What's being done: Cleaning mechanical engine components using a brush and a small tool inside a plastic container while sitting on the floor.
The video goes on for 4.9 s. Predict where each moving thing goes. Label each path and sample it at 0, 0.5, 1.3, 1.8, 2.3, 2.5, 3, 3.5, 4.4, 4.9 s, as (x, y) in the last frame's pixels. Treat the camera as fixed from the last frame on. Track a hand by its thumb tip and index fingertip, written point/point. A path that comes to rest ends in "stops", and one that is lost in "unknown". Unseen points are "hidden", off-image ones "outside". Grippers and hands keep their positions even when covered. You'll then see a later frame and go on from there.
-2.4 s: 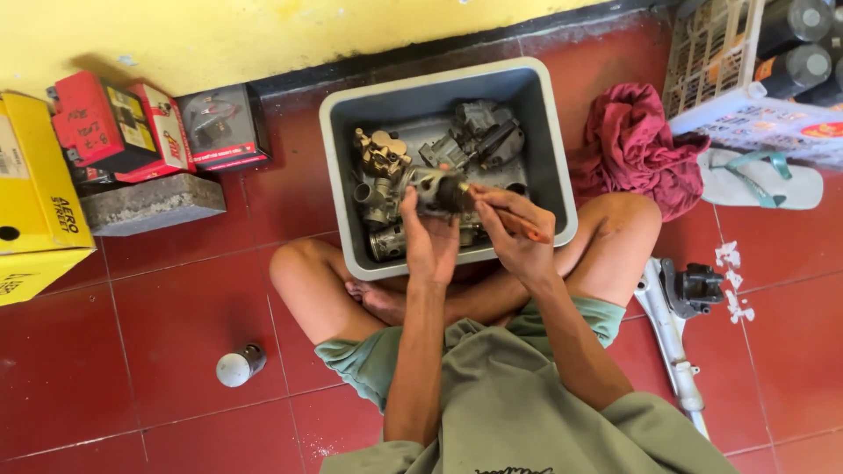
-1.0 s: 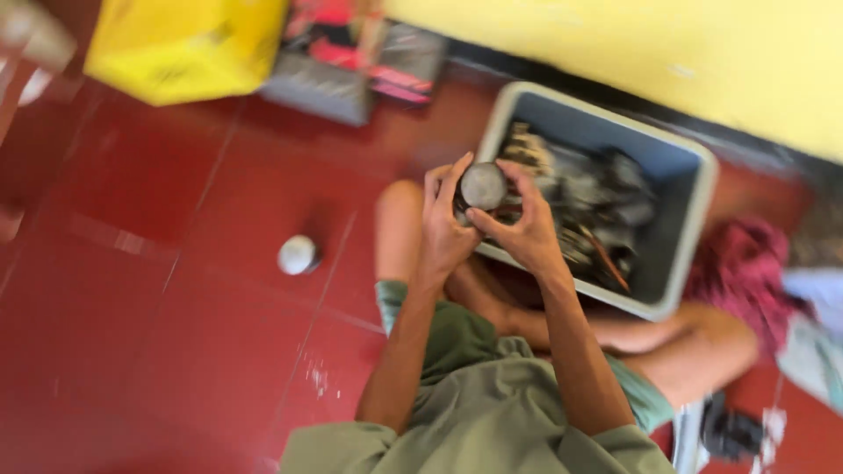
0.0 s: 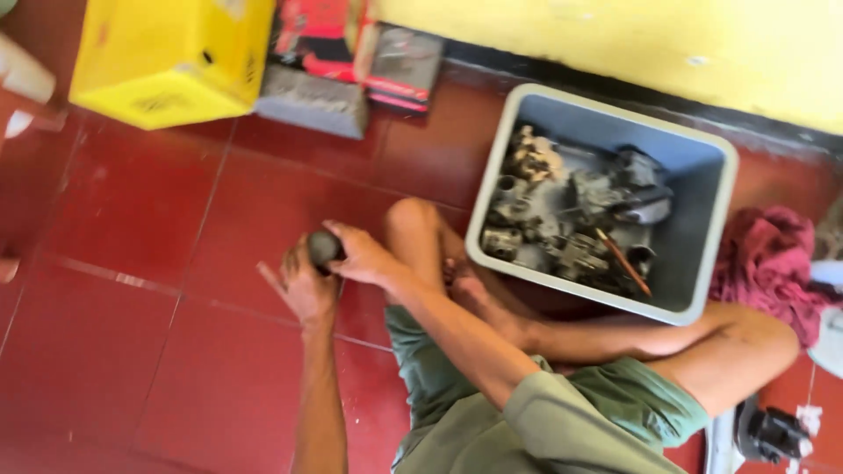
silver metal piston: (324, 249) (226, 379) stops
orange-handled paintbrush: (616, 255) (616, 255) (473, 222) (479, 232) (477, 238) (480, 234) (496, 225) (415, 247) (415, 233) (451, 220)
gold brake caliper with black bracket: (536, 157) (536, 157) (376, 178) (377, 194) (394, 243) (389, 247) (390, 248) (389, 252) stops
left hand: (332, 266)/(304, 235) (395, 213)/(378, 180) (389, 198)/(371, 161) (399, 189)/(361, 170) (362, 236)/(377, 224) (360, 240)/(371, 229) (362, 238)/(380, 234) (364, 242)/(386, 236) (356, 242)/(376, 235) (357, 254)/(372, 239)
right hand: (330, 265)/(325, 225) (380, 209)/(375, 177) (463, 232)/(467, 225) (474, 236)/(477, 231) (481, 251)/(478, 240) (482, 241)/(481, 231) (515, 217)/(521, 214) (389, 240)/(406, 228) (395, 235)/(391, 225) (424, 234)/(427, 227)

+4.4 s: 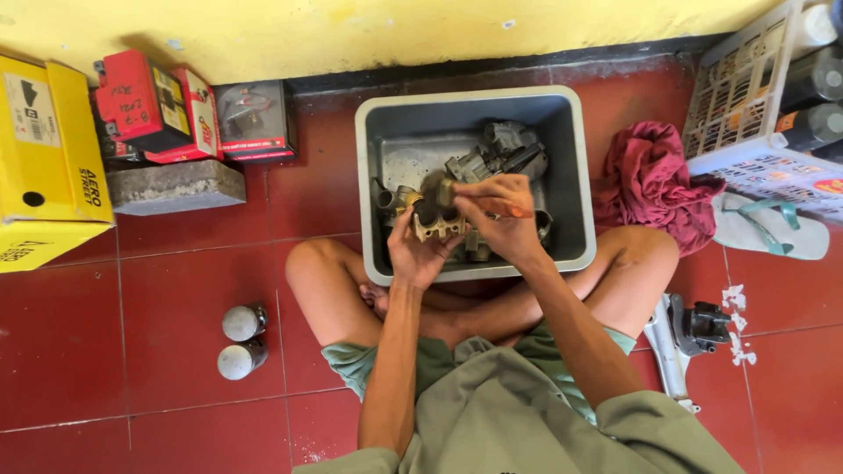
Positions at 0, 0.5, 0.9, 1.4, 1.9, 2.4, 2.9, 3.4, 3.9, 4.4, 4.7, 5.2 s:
orange-handled paintbrush: (479, 203) (518, 195) (531, 211) (514, 221) (522, 230) (513, 234) (503, 230) (480, 228) (497, 191) (502, 189) (512, 187) (495, 193)
gold brake caliper with black bracket: (432, 217) (433, 222) (437, 226) (449, 227) (460, 217) (459, 219) (447, 207) (435, 201) (437, 215) stops
left hand: (408, 203)/(427, 199) (409, 215)/(425, 202) (418, 229)/(435, 201) (441, 247)/(447, 208) (438, 231)/(440, 185) (433, 229)/(442, 185) (450, 230)/(421, 182) (416, 204)/(423, 190) (420, 212)/(428, 197) (429, 213)/(442, 202) (413, 215)/(437, 201) (429, 224)/(445, 201)
right hand: (461, 202)/(461, 191) (493, 206)/(497, 199) (516, 204)/(518, 211) (482, 221)/(484, 213) (490, 221)/(487, 217) (473, 234)/(486, 227) (478, 217)/(493, 184) (468, 221)/(465, 237) (480, 192)/(479, 191) (475, 179)/(481, 201) (482, 176)/(478, 172) (475, 183)/(471, 187)

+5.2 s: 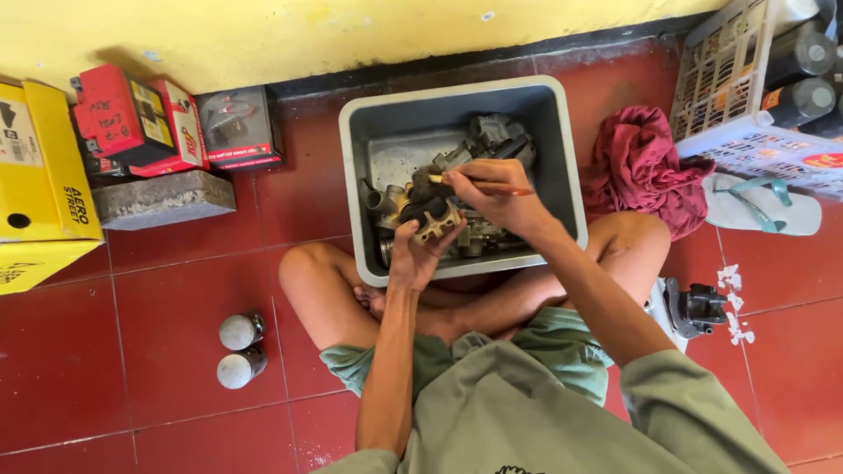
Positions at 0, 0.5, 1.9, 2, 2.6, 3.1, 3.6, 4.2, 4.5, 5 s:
orange-handled paintbrush: (474, 186) (491, 206) (467, 248) (451, 231) (501, 206) (478, 226) (463, 189) (457, 218) (480, 215) (484, 189)
gold brake caliper with black bracket: (427, 215) (419, 213) (412, 206) (413, 206) (417, 205) (417, 207) (415, 209) (418, 211) (422, 206) (446, 220)
left hand: (414, 221)/(429, 197) (405, 224)/(415, 200) (398, 206)/(408, 191) (387, 203)/(411, 192) (380, 204)/(409, 192) (387, 209)/(402, 194) (442, 226)/(403, 193) (450, 221)/(413, 191) (460, 226)/(399, 182) (465, 239)/(417, 186)
right hand: (454, 177)/(452, 181) (478, 190)/(478, 208) (445, 230)/(444, 245) (433, 220)/(436, 231) (484, 197)/(483, 203) (462, 222)/(461, 225) (444, 194)/(449, 192) (449, 219)/(447, 215) (460, 223)/(464, 216) (473, 202)/(470, 197)

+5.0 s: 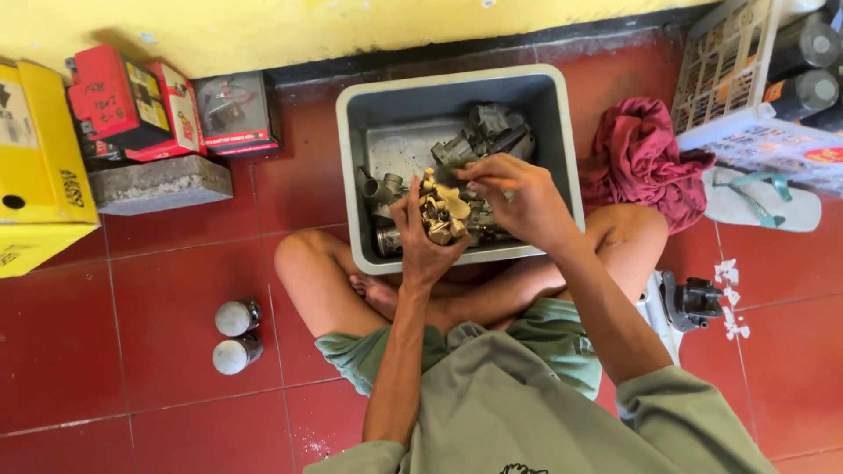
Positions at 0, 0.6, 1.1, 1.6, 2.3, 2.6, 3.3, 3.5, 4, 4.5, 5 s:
orange-handled paintbrush: (481, 179) (496, 184) (456, 234) (518, 186) (534, 178) (545, 179) (517, 190) (536, 174) (528, 175) (512, 189) (502, 185)
gold brake caliper with black bracket: (443, 211) (445, 209) (437, 204) (431, 207) (429, 200) (435, 196) (443, 196) (441, 196) (446, 199) (440, 198) (438, 194)
left hand: (462, 230)/(413, 176) (465, 224)/(428, 178) (460, 217)/(426, 185) (446, 212)/(422, 183) (402, 205)/(422, 194) (415, 198)/(431, 189) (422, 195)/(439, 198) (415, 195)/(437, 191) (420, 198)/(439, 201) (417, 195)/(437, 199) (411, 195)/(433, 197)
right hand: (470, 193)/(467, 188) (472, 188)/(473, 183) (456, 251)/(446, 232) (499, 186)/(508, 187) (507, 178)/(515, 179) (519, 173)/(524, 174) (500, 184)/(509, 184) (507, 170)/(514, 172) (507, 177)/(512, 181) (501, 180)/(509, 180) (496, 186)/(503, 186)

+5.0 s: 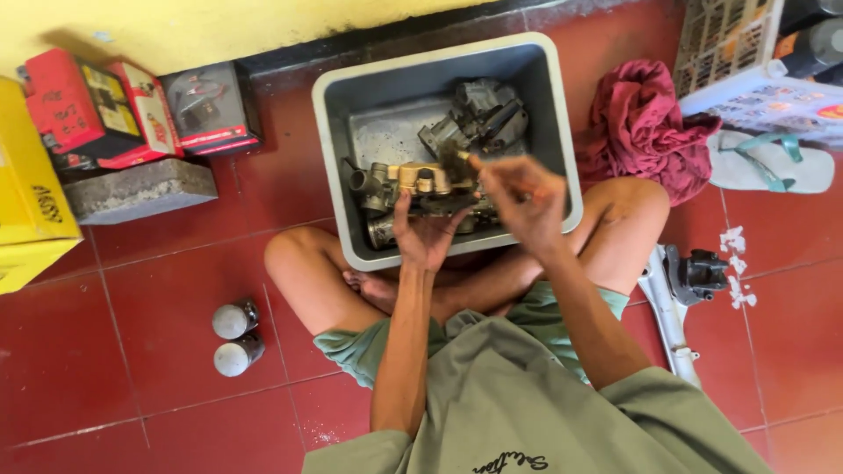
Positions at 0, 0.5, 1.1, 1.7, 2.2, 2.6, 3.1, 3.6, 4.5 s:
orange-handled paintbrush: (493, 174) (507, 168) (480, 192) (482, 202) (488, 180) (477, 202) (508, 177) (541, 185) (489, 225)
gold brake caliper with black bracket: (429, 184) (423, 185) (430, 183) (433, 191) (434, 192) (431, 186) (431, 191) (439, 202) (415, 210)
left hand: (400, 187)/(425, 186) (396, 185)/(424, 180) (399, 186)/(428, 179) (404, 191)/(430, 183) (405, 190)/(429, 190) (403, 193)/(429, 189) (401, 192)/(425, 190) (404, 197)/(435, 179) (385, 202)/(419, 184)
right hand: (487, 176)/(494, 175) (480, 178)/(482, 176) (471, 194)/(476, 190) (471, 187)/(473, 188) (474, 184)/(470, 177) (467, 198)/(468, 188) (495, 178)/(494, 183) (534, 180)/(533, 175) (475, 223)/(474, 219)

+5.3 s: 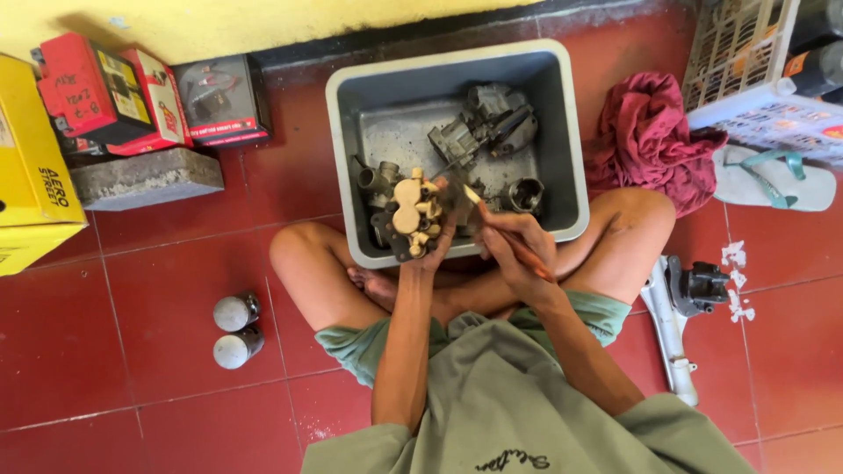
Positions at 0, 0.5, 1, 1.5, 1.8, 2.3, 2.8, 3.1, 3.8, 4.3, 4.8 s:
orange-handled paintbrush: (501, 230) (504, 228) (511, 170) (474, 175) (506, 151) (512, 179) (494, 163) (485, 179) (486, 193) (468, 192) (481, 209)
gold brake caliper with black bracket: (412, 213) (411, 216) (419, 206) (432, 208) (441, 204) (443, 206) (439, 204) (437, 202) (441, 198) (434, 200) (434, 195)
left hand: (384, 197)/(419, 172) (393, 195)/(418, 168) (401, 194)/(428, 172) (393, 189)/(427, 169) (381, 185)/(431, 164) (399, 183)/(428, 176) (399, 187)/(417, 173) (403, 192)/(413, 185) (405, 187)/(413, 190) (413, 184)/(411, 196) (410, 181)/(404, 198)
right hand: (481, 231)/(479, 218) (491, 216)/(486, 218) (501, 175)/(490, 166) (454, 168)/(457, 178) (496, 149)/(492, 138) (493, 165)/(478, 190) (481, 165)/(479, 172) (474, 191)/(474, 182) (481, 198)/(472, 200) (463, 199)/(455, 187) (476, 212)/(470, 205)

